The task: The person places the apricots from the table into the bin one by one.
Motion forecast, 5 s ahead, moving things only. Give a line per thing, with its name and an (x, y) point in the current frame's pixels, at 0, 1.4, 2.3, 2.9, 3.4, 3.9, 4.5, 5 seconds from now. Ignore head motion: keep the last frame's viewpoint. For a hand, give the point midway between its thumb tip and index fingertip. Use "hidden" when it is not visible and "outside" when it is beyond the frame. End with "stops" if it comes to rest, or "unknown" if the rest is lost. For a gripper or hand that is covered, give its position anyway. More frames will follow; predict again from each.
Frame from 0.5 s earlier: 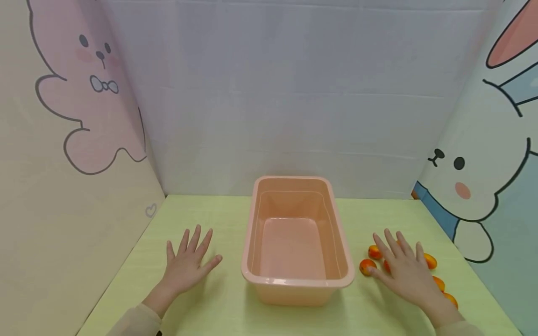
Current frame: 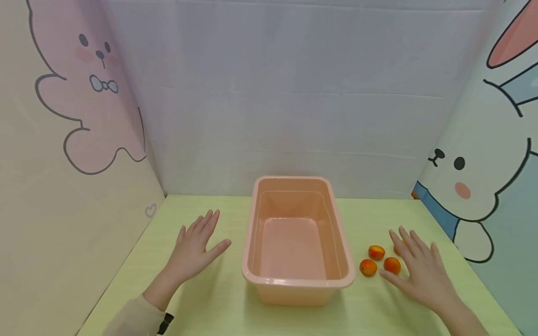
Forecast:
orange apricot: (448, 302) (448, 302) (448, 302) (447, 302) (452, 283) (407, 231) (333, 187) (283, 177)
left hand: (222, 227) (247, 220) (249, 225) stops
right hand: (383, 251) (439, 271) (445, 293) (442, 303) (446, 282) (403, 232) (330, 188) (281, 181)

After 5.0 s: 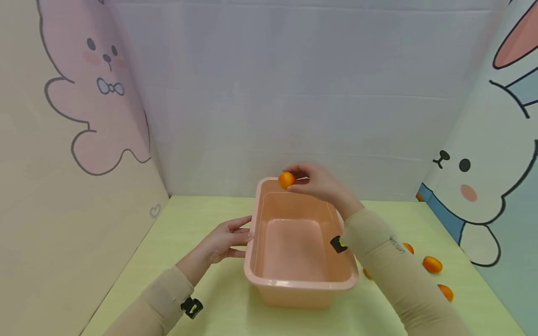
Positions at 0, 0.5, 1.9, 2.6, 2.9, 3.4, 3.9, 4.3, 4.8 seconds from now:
orange apricot: (287, 179) (275, 197) (271, 276) (271, 276) hidden hidden hidden hidden hidden
right hand: (284, 183) (274, 200) (272, 217) (322, 213) (344, 224) (385, 249) (425, 268) (437, 277) (436, 284)

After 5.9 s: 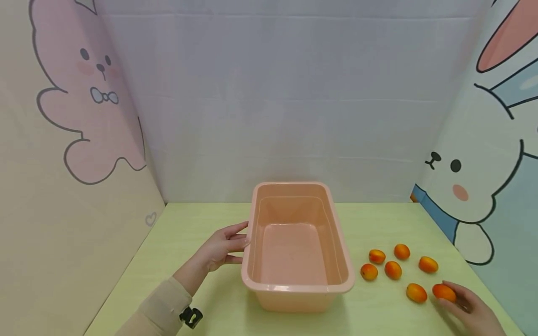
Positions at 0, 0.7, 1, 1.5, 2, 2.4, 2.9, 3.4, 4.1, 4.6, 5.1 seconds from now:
orange apricot: (444, 293) (421, 251) (398, 230) (356, 196) (314, 175) (286, 183) (270, 202) (274, 220) (280, 245) (289, 271) (289, 271)
right hand: (436, 288) (416, 249) (394, 230) (351, 200) (308, 178) (279, 184) (263, 202) (267, 221) (270, 246) (267, 238) (274, 206)

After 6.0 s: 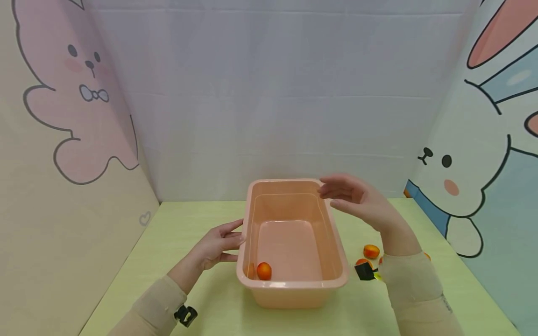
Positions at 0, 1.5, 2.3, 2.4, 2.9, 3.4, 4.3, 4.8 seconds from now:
orange apricot: (409, 286) (409, 286) (409, 286) (409, 286) (409, 284) (415, 280) (359, 220) (321, 185)
right hand: (324, 193) (403, 252) (403, 275) (403, 277) (404, 281) (409, 276) (358, 218) (320, 186)

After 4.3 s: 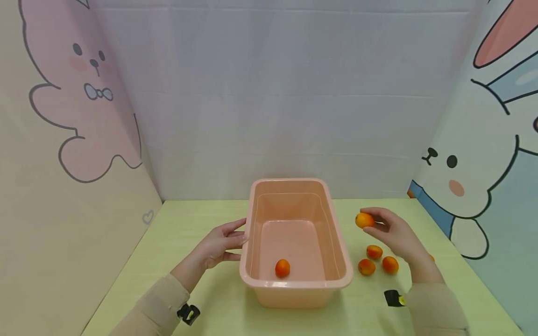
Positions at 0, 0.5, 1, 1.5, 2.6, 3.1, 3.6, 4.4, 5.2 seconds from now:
orange apricot: (364, 220) (327, 186) (289, 180) (265, 193) (270, 222) (271, 231) (292, 259) stops
right hand: (361, 219) (324, 186) (284, 182) (261, 194) (265, 223) (266, 227) (268, 201) (320, 175) (355, 219)

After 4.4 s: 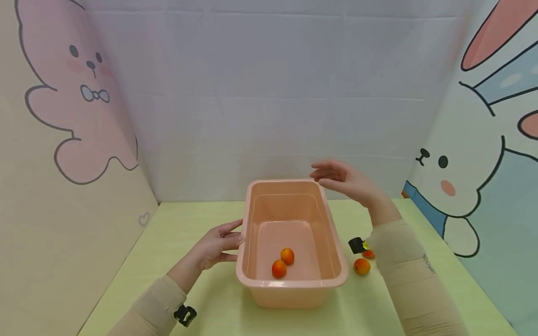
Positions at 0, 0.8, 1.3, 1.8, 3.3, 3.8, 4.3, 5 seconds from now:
orange apricot: (417, 257) (417, 257) (417, 257) (417, 257) (418, 256) (420, 251) (407, 228) (371, 199)
right hand: (314, 175) (349, 218) (373, 233) (406, 234) (413, 251) (415, 247) (401, 226) (367, 196)

